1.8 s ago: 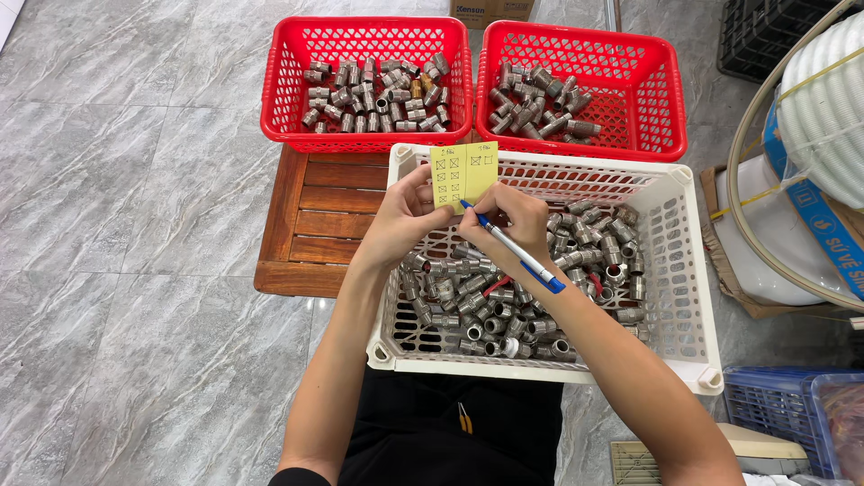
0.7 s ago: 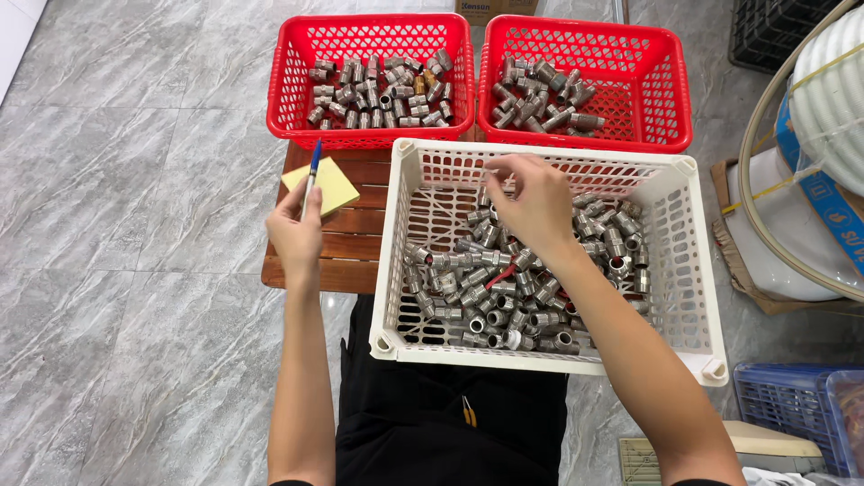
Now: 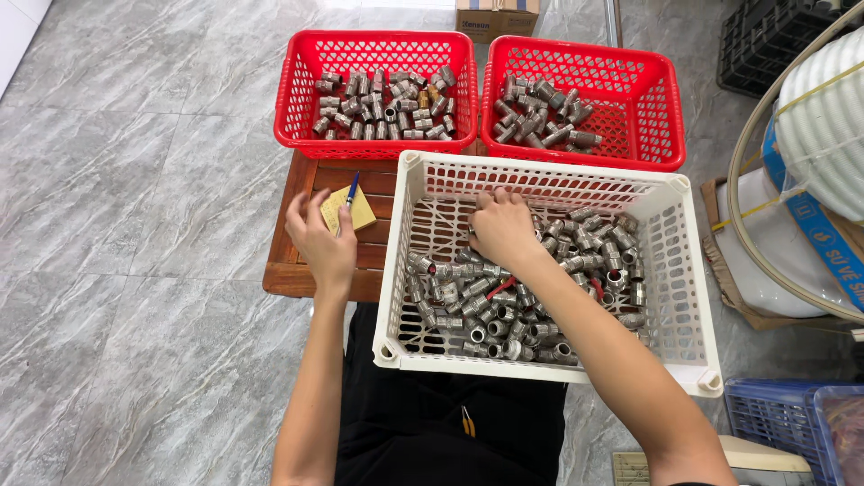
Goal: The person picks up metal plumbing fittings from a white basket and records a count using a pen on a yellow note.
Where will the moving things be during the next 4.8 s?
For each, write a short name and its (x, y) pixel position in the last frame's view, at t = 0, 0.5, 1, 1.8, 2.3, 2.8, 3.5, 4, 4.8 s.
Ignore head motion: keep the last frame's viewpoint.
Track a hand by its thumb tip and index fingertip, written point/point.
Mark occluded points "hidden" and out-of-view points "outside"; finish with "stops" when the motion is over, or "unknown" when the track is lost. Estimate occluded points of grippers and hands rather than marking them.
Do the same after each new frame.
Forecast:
left hand: (343, 208)/(329, 192) (472, 205)/(467, 163) (473, 190)/(467, 166) (463, 194)/(463, 167) (476, 202)/(473, 179) (478, 202)/(477, 169) (324, 102)/(313, 104) (325, 186)/(306, 197) (349, 228)/(326, 217)
right hand: (470, 242)/(481, 226) (484, 173)/(475, 168) (489, 179)/(481, 164) (469, 203)/(475, 176) (470, 205)/(461, 170) (482, 192)/(491, 166) (478, 192)/(475, 176) (482, 189)/(474, 179) (481, 196)/(472, 186)

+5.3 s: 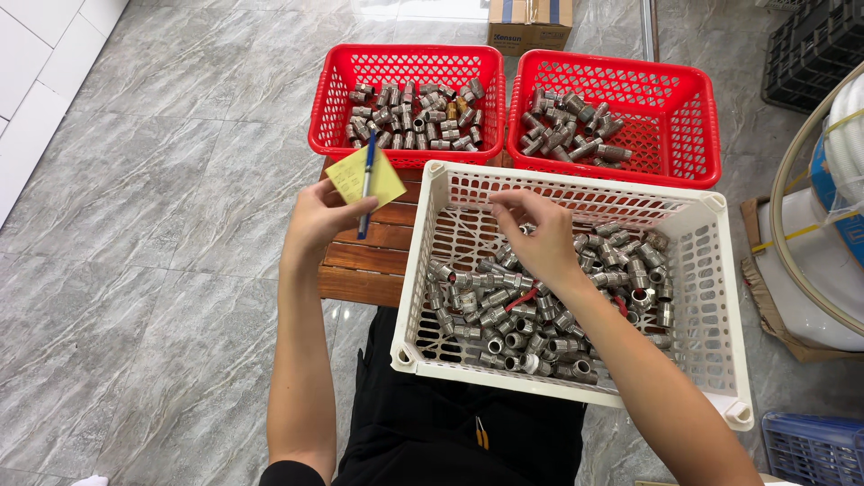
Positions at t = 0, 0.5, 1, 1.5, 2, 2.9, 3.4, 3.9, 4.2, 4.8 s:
yellow sticky note pad: (366, 180) (493, 208) (494, 198) (487, 189) (488, 192) (488, 195) (489, 195) (491, 206) (490, 209) (375, 215)
blue and white pen: (367, 184) (495, 212) (539, 227) (545, 249) (535, 257) (535, 257) (537, 254) (493, 214) (484, 210) (371, 206)
left hand: (385, 202)/(364, 185) (506, 238)/(496, 202) (479, 208)/(488, 192) (480, 225)/(484, 181) (484, 228)/(486, 183) (484, 230)/(487, 183) (483, 231)/(486, 180) (483, 222)/(496, 185) (488, 223)/(492, 188) (376, 215)/(367, 199)
right hand: (498, 208)/(491, 198) (527, 194)/(507, 185) (541, 189)/(546, 183) (491, 220)/(499, 213) (491, 227)/(501, 230) (493, 224)/(502, 229) (496, 220)/(504, 222) (512, 203)/(517, 166) (501, 203)/(503, 165) (520, 198)/(521, 191)

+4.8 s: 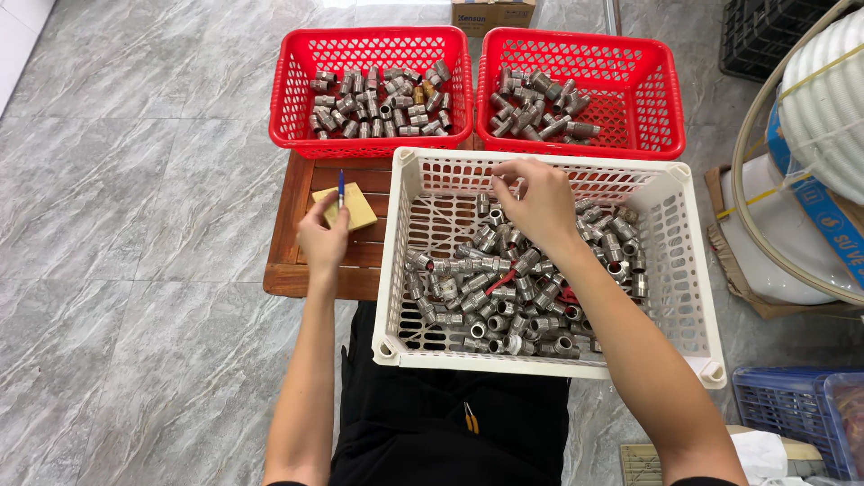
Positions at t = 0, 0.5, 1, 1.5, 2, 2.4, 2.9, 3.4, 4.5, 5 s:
silver metal pipe fitting: hidden hidden hidden hidden hidden hidden hidden (479, 204) (476, 174) (478, 173)
left hand: (346, 208)/(336, 193) (348, 209)/(340, 198) (351, 205)/(327, 195) (415, 173)/(414, 162) (467, 198)/(477, 194) (465, 209)/(472, 208) (463, 210)/(471, 206) (469, 209)/(470, 193) (470, 159)/(486, 147) (488, 188)/(480, 158)
right hand: (491, 180)/(492, 174) (484, 210)/(491, 201) (475, 220)/(498, 210) (482, 216)/(499, 209) (483, 218)/(503, 216) (486, 217)/(502, 214) (484, 222)/(498, 214) (483, 221)/(490, 206) (473, 178)/(477, 166) (478, 182)/(482, 160)

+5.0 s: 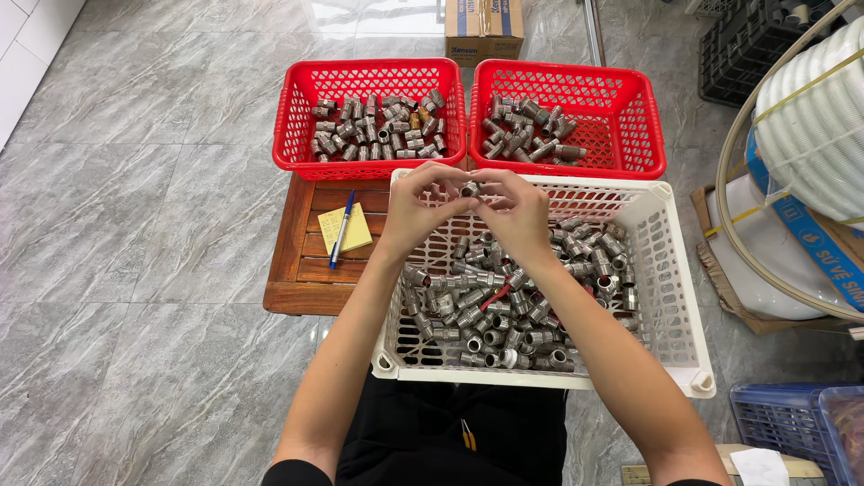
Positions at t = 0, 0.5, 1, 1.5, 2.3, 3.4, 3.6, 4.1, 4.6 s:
yellow sticky note pad: (344, 228) (344, 228) (344, 228) (344, 228) (344, 228) (350, 225) (333, 220) (430, 204) (461, 201)
blue and white pen: (342, 229) (342, 229) (342, 229) (342, 229) (342, 229) (342, 223) (323, 219) (419, 198) (469, 199)
silver metal pipe fitting: (470, 190) (464, 186) (443, 154) (420, 127) hidden hidden hidden hidden hidden
left hand: (480, 204)/(472, 176) (478, 198)/(472, 171) (443, 162)/(444, 159) (419, 128)/(420, 138) (319, 196)/(310, 196) (349, 246)/(325, 235) (346, 237)/(330, 230) (431, 222)/(426, 205) (446, 191)/(459, 198)
right hand: (470, 199)/(473, 179) (469, 196)/(470, 175) (481, 183)/(481, 158) (489, 179)/(486, 165) (501, 172)/(494, 164) (487, 188)/(479, 180) (477, 192)/(470, 186) (461, 197)/(446, 185) (490, 185)/(485, 180)

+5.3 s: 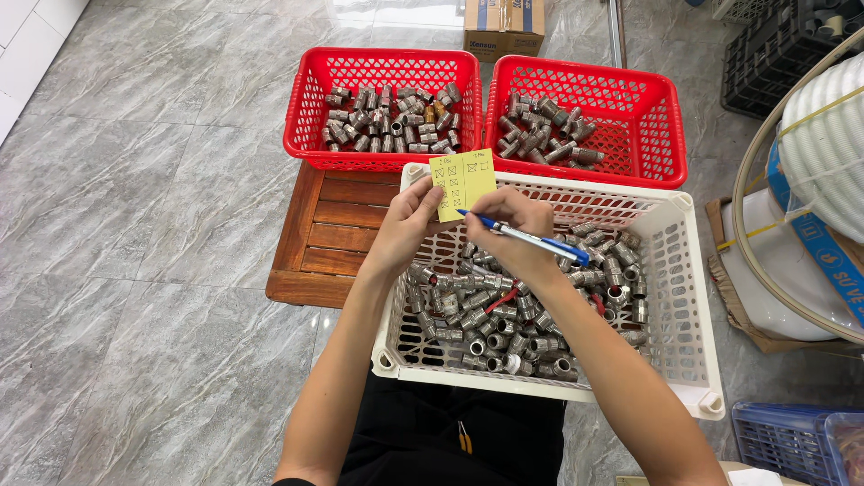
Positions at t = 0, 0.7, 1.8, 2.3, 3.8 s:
yellow sticky note pad: (463, 184) (470, 191) (469, 192) (471, 203) (375, 214)
blue and white pen: (524, 238) (510, 250) (513, 249) (468, 203) (371, 222)
left hand: (442, 186)/(454, 173) (452, 195)/(465, 176) (449, 198)/(462, 181) (459, 207)/(471, 187) (375, 227)/(368, 214)
right hand: (465, 218)/(473, 211) (464, 223)/(473, 226) (464, 222)/(474, 224) (493, 199)/(501, 155) (493, 262)/(491, 248)

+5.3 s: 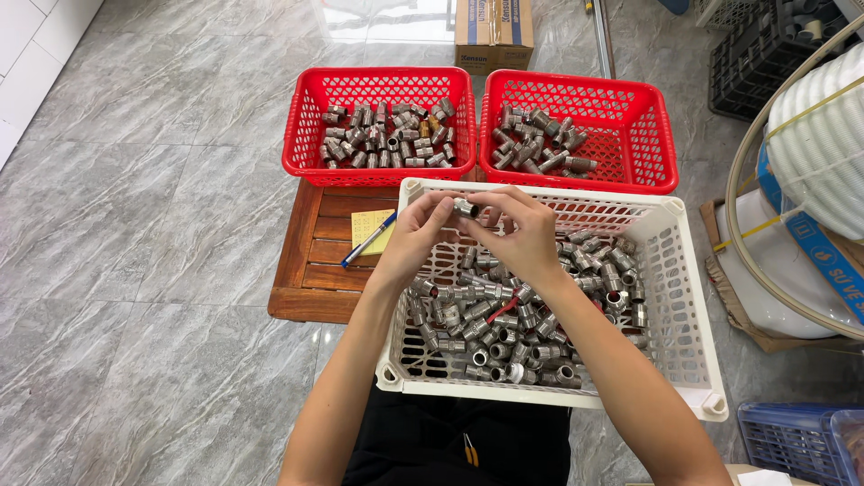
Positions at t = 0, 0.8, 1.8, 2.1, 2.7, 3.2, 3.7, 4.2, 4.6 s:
yellow sticky note pad: (374, 231) (374, 231) (374, 231) (374, 231) (374, 231) (374, 230) (339, 213) (451, 231) (467, 234)
blue and white pen: (370, 239) (370, 239) (370, 239) (371, 237) (372, 235) (366, 229) (337, 204) (440, 213) (495, 207)
silver metal pipe fitting: (466, 208) (468, 192) (413, 158) hidden hidden hidden hidden hidden hidden
left hand: (449, 199)/(462, 193) (467, 219)/(459, 180) (443, 168)/(419, 148) (435, 138)/(413, 117) (372, 240)/(345, 231) (379, 250)/(353, 228) (354, 223)/(328, 210) (460, 242)/(451, 215) (467, 245)/(463, 215)
right hand: (466, 215)/(467, 197) (475, 208)/(472, 192) (478, 198)/(466, 195) (476, 207)/(467, 203) (472, 212)/(463, 211) (470, 216)/(462, 215) (459, 217)/(449, 208) (488, 203)/(463, 189) (496, 193)/(502, 188)

